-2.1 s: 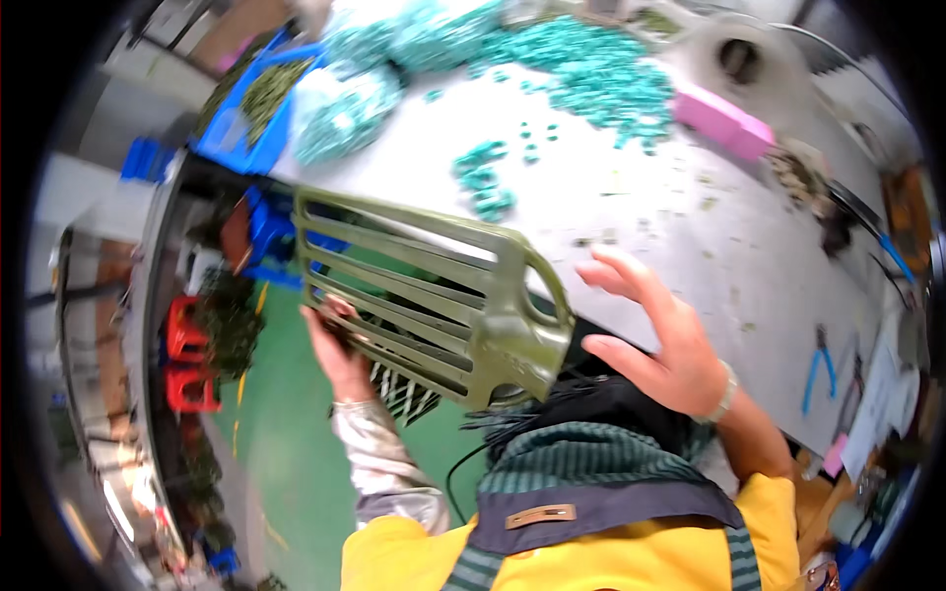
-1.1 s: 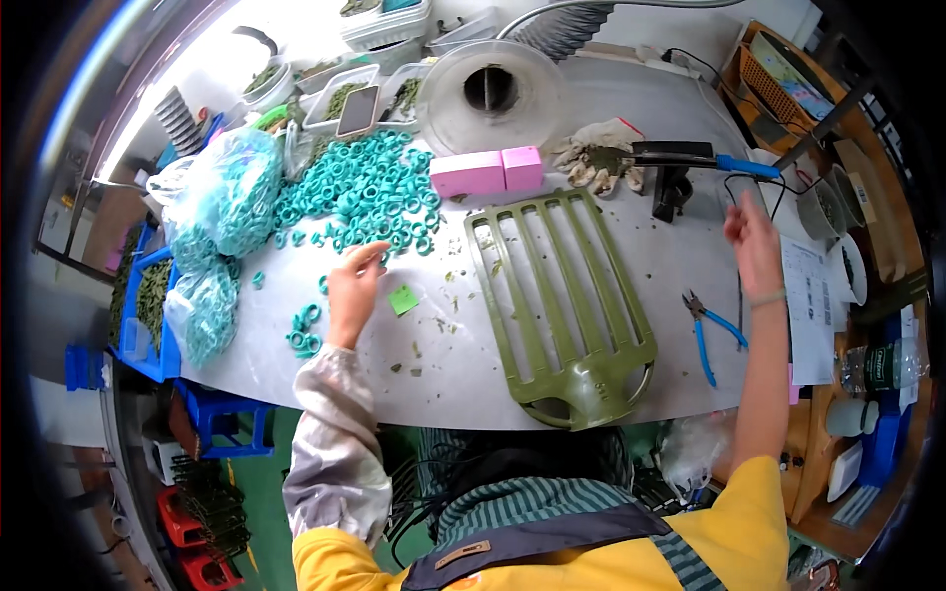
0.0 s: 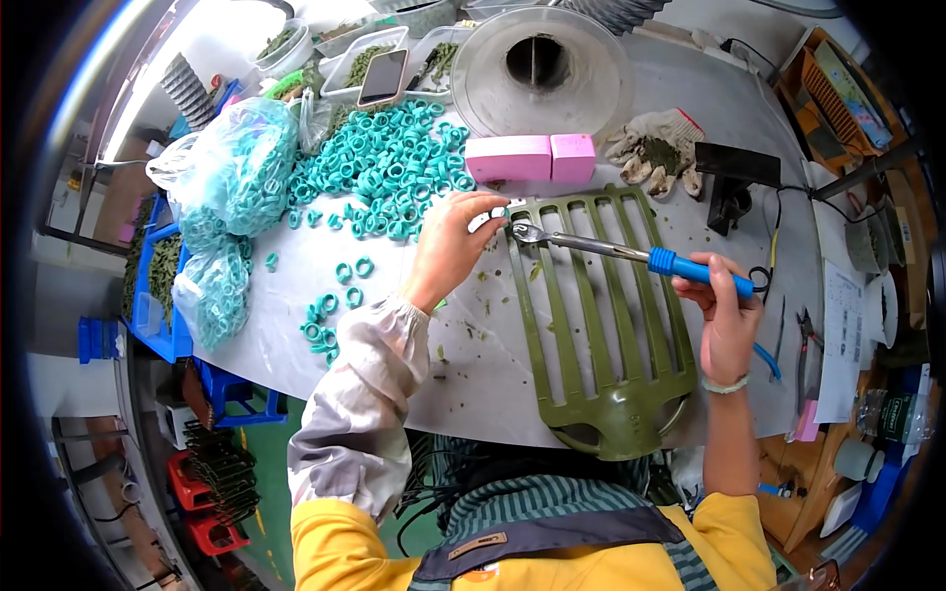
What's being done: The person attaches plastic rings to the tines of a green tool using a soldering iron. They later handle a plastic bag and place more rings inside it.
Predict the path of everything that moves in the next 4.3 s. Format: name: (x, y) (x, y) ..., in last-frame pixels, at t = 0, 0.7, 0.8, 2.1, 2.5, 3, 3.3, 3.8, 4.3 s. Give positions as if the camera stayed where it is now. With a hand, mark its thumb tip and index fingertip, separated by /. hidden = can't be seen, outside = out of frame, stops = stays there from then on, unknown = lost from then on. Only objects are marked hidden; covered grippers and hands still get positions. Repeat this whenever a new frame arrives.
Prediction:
blue-handled soldering iron: (636, 254) (644, 278) (644, 283) (665, 282) (656, 263) (668, 268) (665, 281) (676, 280) (682, 264)
teal plastic ring: hidden hidden hidden (457, 221) (528, 213) stops
left hand: (503, 223)/(504, 202) (482, 216)/(479, 196) (452, 216)/(444, 202) (465, 230)/(467, 215) (529, 221)/(535, 201) (533, 215)/(537, 190) (441, 225)/(443, 205) (440, 223)/(434, 216) (553, 212)/(560, 189)
right hand: (721, 262)/(696, 259) (735, 283)/(713, 281) (736, 286)/(715, 284) (757, 297)/(736, 292) (736, 277)/(715, 274) (752, 281)/(731, 279) (755, 290)/(734, 286) (764, 294)/(743, 288) (759, 281)/(738, 277)

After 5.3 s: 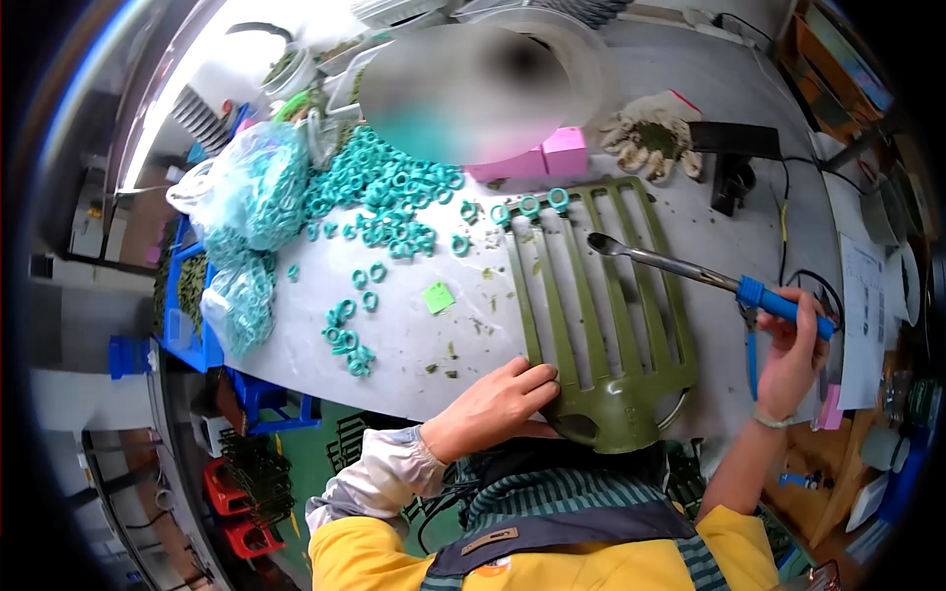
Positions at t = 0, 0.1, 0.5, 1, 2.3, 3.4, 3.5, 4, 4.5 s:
blue-handled soldering iron: (715, 278) (716, 285) (706, 290) (713, 290) (698, 292) (724, 279) (720, 275) (720, 274) (719, 293)
teal plastic ring: hidden hidden hidden (460, 242) (579, 204) stops
teal plastic ring: hidden hidden hidden hidden hidden (585, 206) (597, 205) (615, 204) (613, 202)
left hand: (542, 438)/(553, 389) (533, 436)/(539, 395) (431, 247)/(422, 237) (469, 256)/(471, 230) (415, 227)/(407, 227) (586, 217)/(596, 201) (599, 214)/(610, 195) (604, 212)/(614, 194) (437, 236)/(436, 220)
right hand: (807, 299)/(787, 296) (807, 305)/(787, 302) (807, 309)/(782, 308) (805, 313)/(784, 310) (790, 312)/(768, 311) (803, 309)/(783, 300) (796, 302)/(777, 294) (793, 299)/(774, 296) (805, 318)/(784, 315)

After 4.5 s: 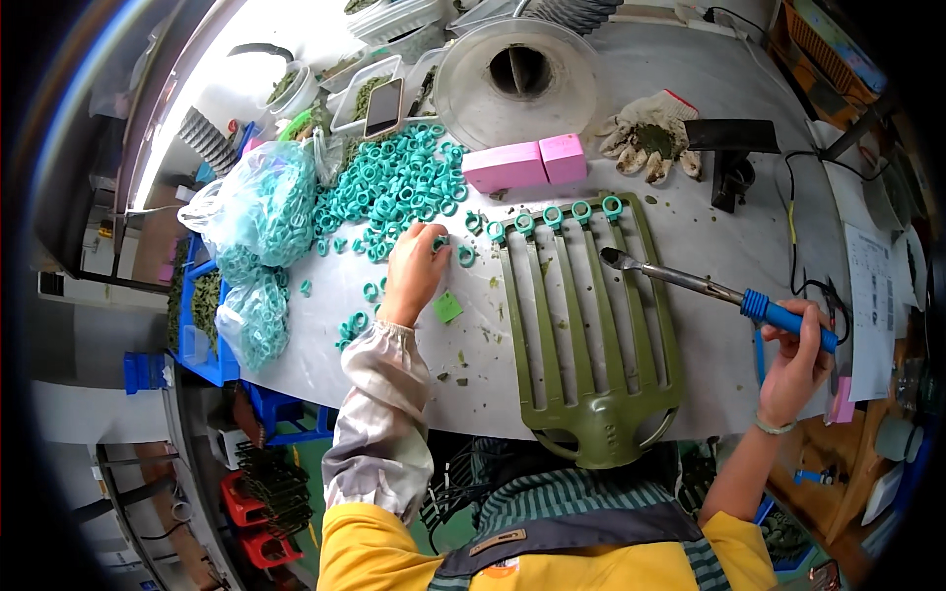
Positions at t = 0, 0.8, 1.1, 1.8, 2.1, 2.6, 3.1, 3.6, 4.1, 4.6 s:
blue-handled soldering iron: (723, 293) (750, 284) (739, 270) (749, 299) (728, 294) (719, 285) (698, 288) (682, 291) (641, 279) (618, 272)
teal plastic ring: (442, 241) (595, 214) (643, 206) (633, 204) stops
teal plastic ring: (306, 288) (306, 288) (306, 288) (306, 288) (306, 288) (306, 288) (306, 288) (335, 289) (481, 279) (505, 264)
left hand: (445, 249)/(443, 233) (598, 228)/(606, 202) (640, 213)/(646, 194) (537, 454)/(562, 395) (576, 429)/(575, 392) (530, 399)/(522, 364) (364, 299)/(369, 287) (342, 292)/(337, 288) (493, 289)/(497, 264) (507, 272)/(509, 248)
right hand: (811, 312)/(789, 310) (826, 317)/(806, 310) (804, 298)/(787, 295) (826, 329)/(806, 324) (820, 316)/(796, 314) (821, 310)/(797, 303) (807, 304)/(782, 305) (789, 301)/(763, 301) (735, 272)/(710, 275) (699, 263)/(678, 270)

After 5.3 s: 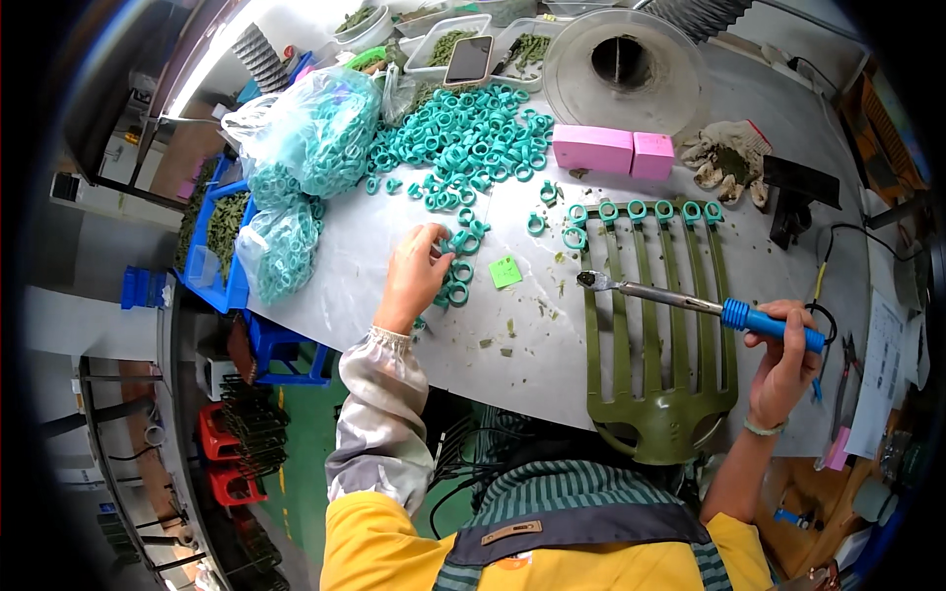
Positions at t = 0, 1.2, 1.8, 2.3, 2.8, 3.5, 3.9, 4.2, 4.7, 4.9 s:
blue-handled soldering iron: (704, 306) (722, 293) (727, 314) (735, 313) (739, 288) (748, 314) (751, 318) (750, 317) (767, 308) (762, 295)
teal plastic ring: (442, 247) (597, 240) (603, 234) stops
teal plastic ring: hidden hidden hidden (493, 241) (633, 238) stops
teal plastic ring: hidden hidden hidden hidden hidden hidden (463, 238) (449, 231) (624, 242) (668, 240)
teal plastic ring: hidden hidden hidden hidden hidden (481, 230) (503, 258) stops
left hand: (451, 256)/(447, 235) (597, 249)/(609, 227) (463, 247)/(455, 241) (498, 252)/(504, 230) (626, 249)/(642, 226) (477, 213)/(461, 210) (468, 242)/(466, 224) (451, 231)/(458, 218) (623, 254)/(639, 232) (652, 245)/(671, 226)
right hand: (795, 317)/(774, 316) (796, 313)/(777, 309) (813, 328)/(791, 328) (820, 334)/(799, 330) (808, 313)/(790, 306) (828, 333)/(809, 331) (833, 339)/(813, 336) (833, 338)/(813, 334) (838, 335)/(820, 330) (824, 320)/(808, 314)

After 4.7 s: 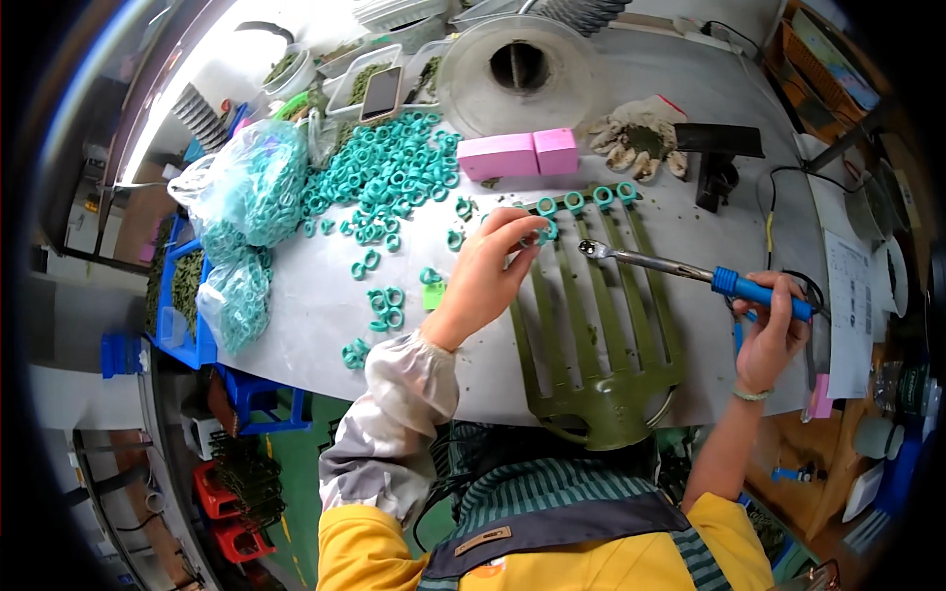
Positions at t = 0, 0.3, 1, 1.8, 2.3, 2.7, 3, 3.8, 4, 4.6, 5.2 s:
blue-handled soldering iron: (698, 273) (691, 261) (698, 284) (711, 287) (712, 287) (722, 283) (723, 270) (728, 283) (720, 284) (743, 277) (736, 275)
teal plastic ring: (531, 239) (580, 229) (571, 223) stops
teal plastic ring: hidden hidden hidden hidden (398, 245) (517, 232) (598, 218) stops
teal plastic ring: hidden hidden hidden hidden hidden (366, 273) (366, 273) (366, 273) (354, 269) (612, 221) (624, 217)
left hand: (537, 251)/(548, 227) (569, 237)/(585, 214) (376, 251)/(375, 236) (388, 252)/(376, 261) (396, 257)/(397, 245) (520, 249)/(529, 224) (592, 232)/(606, 208) (440, 216)/(431, 203) (363, 265)/(352, 260) (606, 236)/(618, 215) (619, 227)/(631, 205)
right hand: (782, 283)/(762, 282) (764, 271)/(746, 269) (789, 289)/(770, 289) (802, 298)/(780, 297) (802, 300)/(781, 297) (802, 299)/(785, 293) (795, 288)/(778, 284) (812, 301)/(794, 298) stops

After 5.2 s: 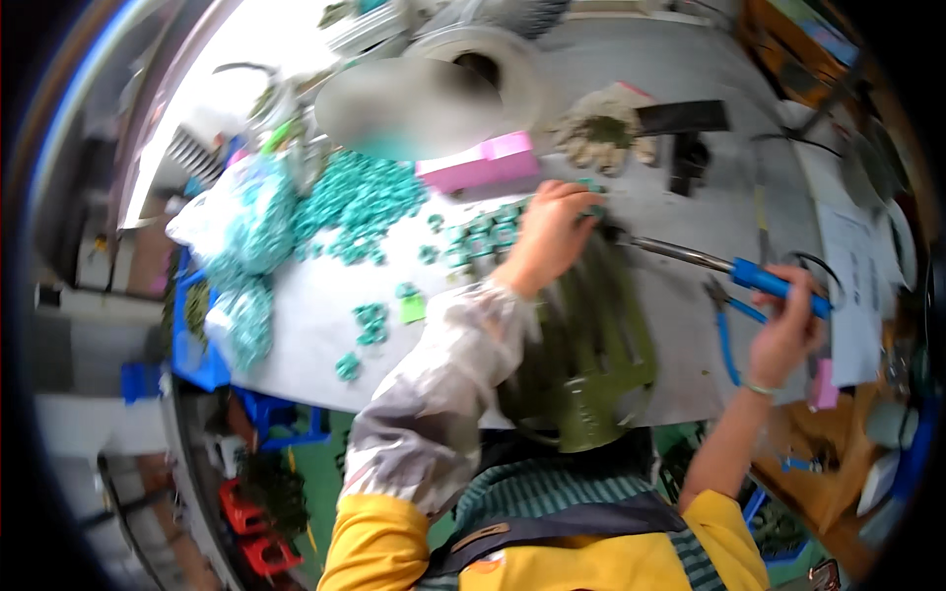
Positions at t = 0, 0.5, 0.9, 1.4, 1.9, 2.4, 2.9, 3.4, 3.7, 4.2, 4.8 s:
blue-handled soldering iron: (717, 263) (714, 286) (689, 286) (671, 284) (647, 292) (638, 299) (632, 300) (602, 290) (582, 280) (642, 301) (592, 384)
teal plastic ring: hidden hidden hidden hidden (397, 311) (412, 332) (409, 341) (447, 297) (470, 278) stops
left hand: (592, 223)/(602, 200) (393, 300)/(386, 284) (380, 298)/(381, 280) (397, 292)/(389, 279) (401, 310)/(397, 298) (411, 332)/(407, 323) (428, 341)/(419, 335) (457, 308)/(461, 284) (474, 289)/(477, 267) (475, 320)/(471, 303) (515, 421)/(523, 420)
right hand: (799, 277)/(779, 275) (807, 293)/(787, 295) (790, 285)/(768, 289) (778, 280)/(753, 282) (760, 280)/(735, 286) (749, 283)/(723, 289) (742, 287)/(716, 289) (701, 278)/(678, 282) (664, 269)/(646, 275) (743, 299)/(721, 302) (658, 402)/(659, 404)

